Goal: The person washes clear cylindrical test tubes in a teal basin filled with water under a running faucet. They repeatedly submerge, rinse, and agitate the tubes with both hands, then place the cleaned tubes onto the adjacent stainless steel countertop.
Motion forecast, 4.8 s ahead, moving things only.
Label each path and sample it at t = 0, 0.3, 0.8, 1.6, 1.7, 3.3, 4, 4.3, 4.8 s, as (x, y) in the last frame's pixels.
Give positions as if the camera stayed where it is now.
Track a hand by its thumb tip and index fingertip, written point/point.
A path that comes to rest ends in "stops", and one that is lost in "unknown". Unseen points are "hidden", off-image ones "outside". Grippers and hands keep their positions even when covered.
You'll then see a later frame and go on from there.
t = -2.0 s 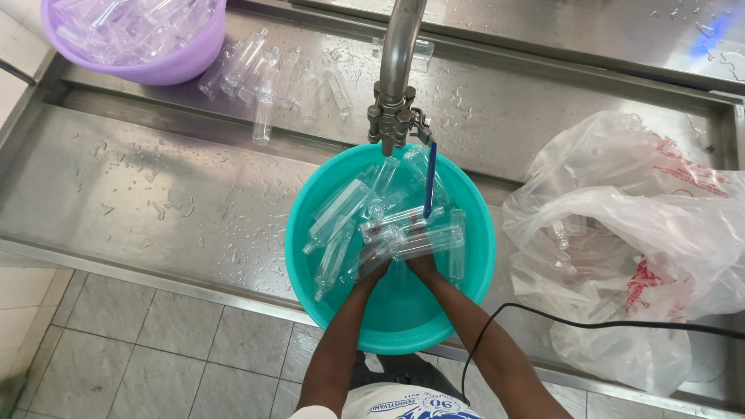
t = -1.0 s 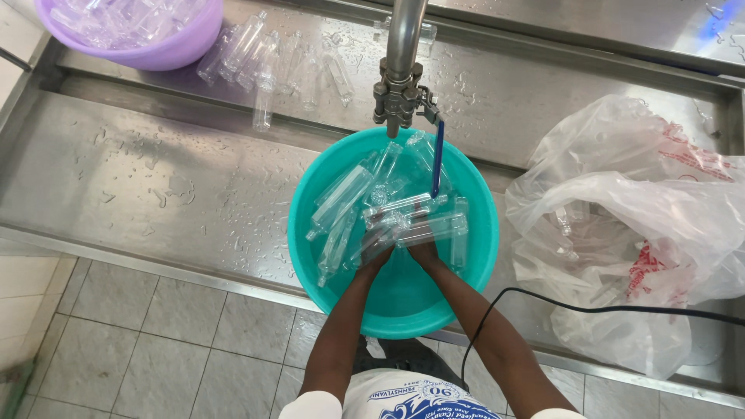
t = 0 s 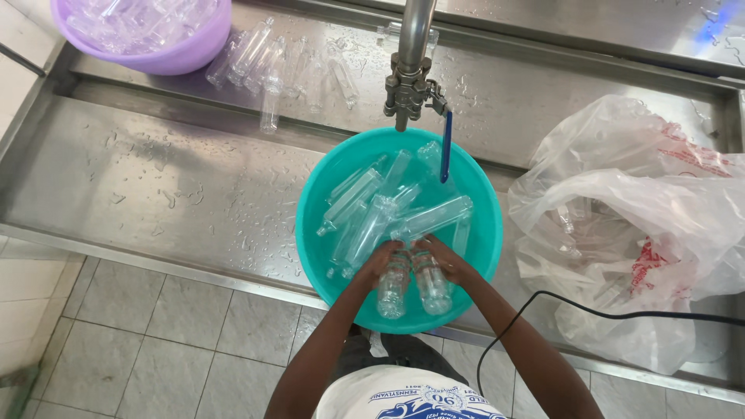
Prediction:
clear plastic bottle: (393, 285) (393, 287) (391, 233) (380, 252) (385, 265) (385, 270) (387, 249) (387, 240) (388, 223)
clear plastic bottle: (430, 280) (443, 284) (437, 232) (449, 246) (455, 254) (454, 231) (465, 254) (467, 238) (482, 225)
left hand: (406, 237)/(405, 246) (363, 304)/(401, 243) (390, 199)/(401, 211) (383, 205)/(406, 216) (388, 217)/(409, 226) (383, 216)/(406, 227) (430, 198)/(412, 197) (422, 199)/(428, 202) (384, 184)/(394, 195)
right hand: (429, 250)/(420, 233) (433, 236)/(429, 228) (440, 199)/(419, 209) (439, 205)/(420, 215) (431, 214)/(421, 221) (447, 203)/(425, 208) (447, 220)/(407, 239) (462, 214)/(416, 228) (464, 209)/(421, 206)

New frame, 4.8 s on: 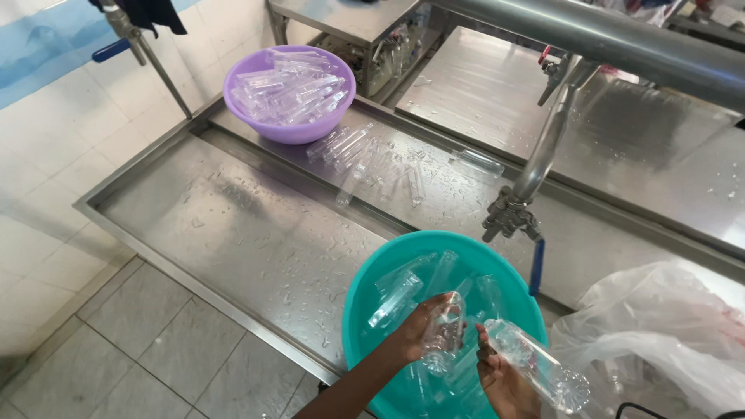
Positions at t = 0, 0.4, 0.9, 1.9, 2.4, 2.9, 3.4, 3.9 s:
clear plastic bottle: (443, 334) (410, 313) (397, 303) (363, 181) (389, 181) stops
clear plastic bottle: (536, 365) (475, 357) (420, 350) (374, 182) (406, 186) stops
left hand: (451, 296)/(456, 308) (418, 278)/(435, 306) (406, 266)/(430, 298) (385, 169)/(372, 159) (401, 161)/(387, 143) (365, 200)/(355, 177) (381, 280)/(385, 255) (460, 344)/(461, 329)
right hand: (523, 343)/(478, 327) (479, 332)/(445, 321) (442, 307)/(421, 321) unknown

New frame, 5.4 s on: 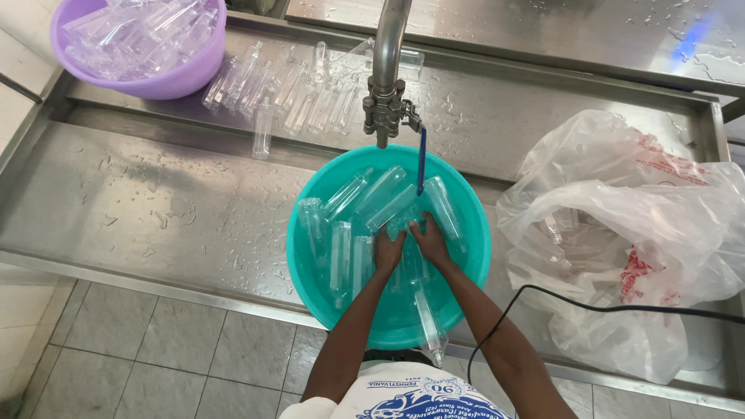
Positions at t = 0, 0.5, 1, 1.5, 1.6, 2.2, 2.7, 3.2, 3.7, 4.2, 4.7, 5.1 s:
clear plastic bottle: (395, 242) (390, 239) (390, 239) (389, 233) (390, 233) (389, 232) (391, 231) (393, 230) (399, 213) (370, 253) (372, 257) (366, 248)
clear plastic bottle: (418, 239) (415, 237) (417, 239) (417, 235) (417, 235) (418, 235) (419, 233) (420, 231) (433, 215) (430, 256) (439, 260) (428, 246)
left hand: (404, 227)/(386, 222) (402, 228)/(387, 210) (403, 226)/(394, 222) (405, 207)/(388, 204) (405, 207)/(387, 203) (407, 202)/(389, 204) (408, 204)/(389, 205) (412, 217)/(396, 212) (411, 201)/(395, 172) (379, 201)/(391, 218) (378, 215)/(387, 223) (364, 208)/(381, 219)
right hand: (408, 221)/(421, 212) (404, 227)/(413, 206) (401, 226)/(414, 213) (400, 226)/(414, 204) (401, 225)/(414, 202) (402, 224)/(416, 198) (402, 221)/(416, 198) (407, 223)/(426, 207) (432, 203)/(455, 176) (426, 205)/(409, 212) (435, 213)/(413, 218) (429, 211)/(417, 210)

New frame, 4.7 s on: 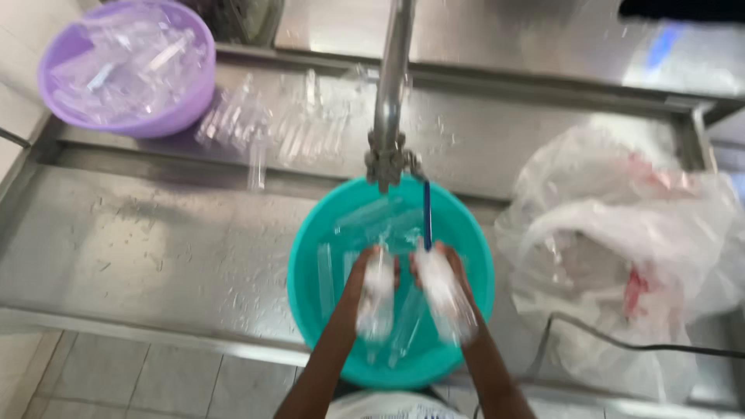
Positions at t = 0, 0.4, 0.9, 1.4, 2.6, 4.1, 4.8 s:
clear plastic bottle: (376, 293) (370, 285) (383, 295) (366, 284) (371, 299) (357, 296) (318, 264)
clear plastic bottle: (445, 293) (432, 278) (431, 278) (428, 271) (431, 284) (427, 292) (351, 275)
left hand: (380, 250)/(390, 257) (366, 245)/(383, 255) (373, 255)/(380, 264) (360, 248)/(377, 260) (365, 254)/(377, 271) (353, 255)/(396, 277) (313, 224)/(347, 241)
right hand: (437, 245)/(415, 251) (430, 242)/(419, 241) (436, 249)/(431, 252) (425, 243)/(410, 245) (433, 251)/(406, 255) (439, 270)/(432, 254) (419, 264)/(416, 267)

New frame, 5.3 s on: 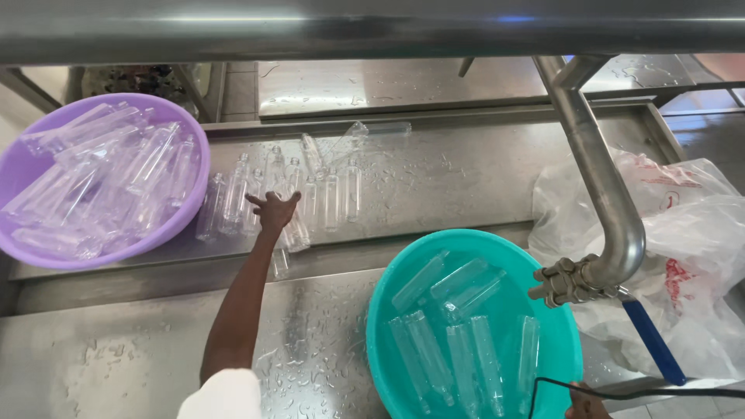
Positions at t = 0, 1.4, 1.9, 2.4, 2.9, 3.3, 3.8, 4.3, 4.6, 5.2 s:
clear plastic bottle: hidden (473, 369) (468, 353) (455, 352) (453, 346) stops
clear plastic bottle: hidden (515, 345) (500, 348) (485, 347) (473, 340) stops
left hand: (299, 195)/(273, 197) (487, 386)/(474, 348) (486, 346)/(443, 327) (461, 323)/(440, 320) (456, 322)/(430, 306) (453, 318)/(422, 303) stops
right hand: (572, 386)/(579, 385) (524, 362)/(510, 328) (489, 355)/(493, 310) (468, 329)/(472, 315) (460, 322)/(462, 302) (455, 323)/(453, 299) (457, 321)/(460, 292) stops

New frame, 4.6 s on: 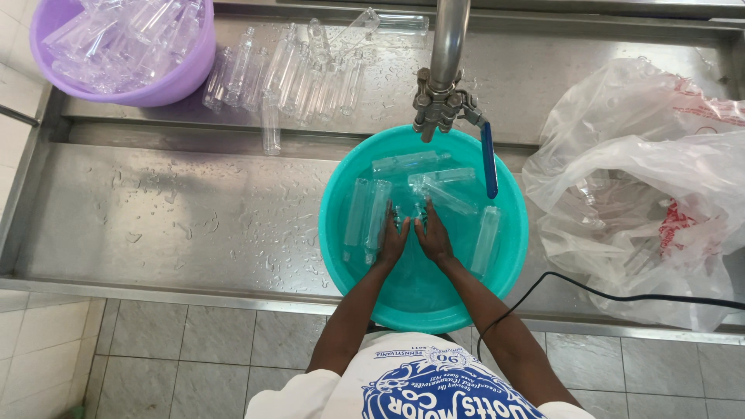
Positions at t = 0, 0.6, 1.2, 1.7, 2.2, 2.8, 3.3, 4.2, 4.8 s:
clear plastic bottle: (400, 239) (400, 240) (399, 239) (399, 239) (404, 235) (391, 270) (397, 241) (403, 233) (387, 268)
clear plastic bottle: (423, 236) (423, 237) (423, 236) (423, 236) (426, 234) (463, 269) (462, 241) (450, 219) (460, 250)
left hand: (411, 216)/(390, 199) (409, 215)/(390, 199) (410, 215)/(390, 198) (410, 214)/(390, 198) (413, 212)/(396, 194) (404, 213)/(417, 222) (399, 206)/(409, 213) (395, 213)/(413, 221) (393, 217)/(413, 225)
right hand: (413, 218)/(428, 194) (411, 218)/(427, 198) (411, 217)/(426, 199) (411, 217)/(424, 200) (413, 214)/(424, 192) (448, 215)/(432, 210) (458, 206)/(446, 213) (455, 199)/(432, 209) (452, 205)/(426, 218)

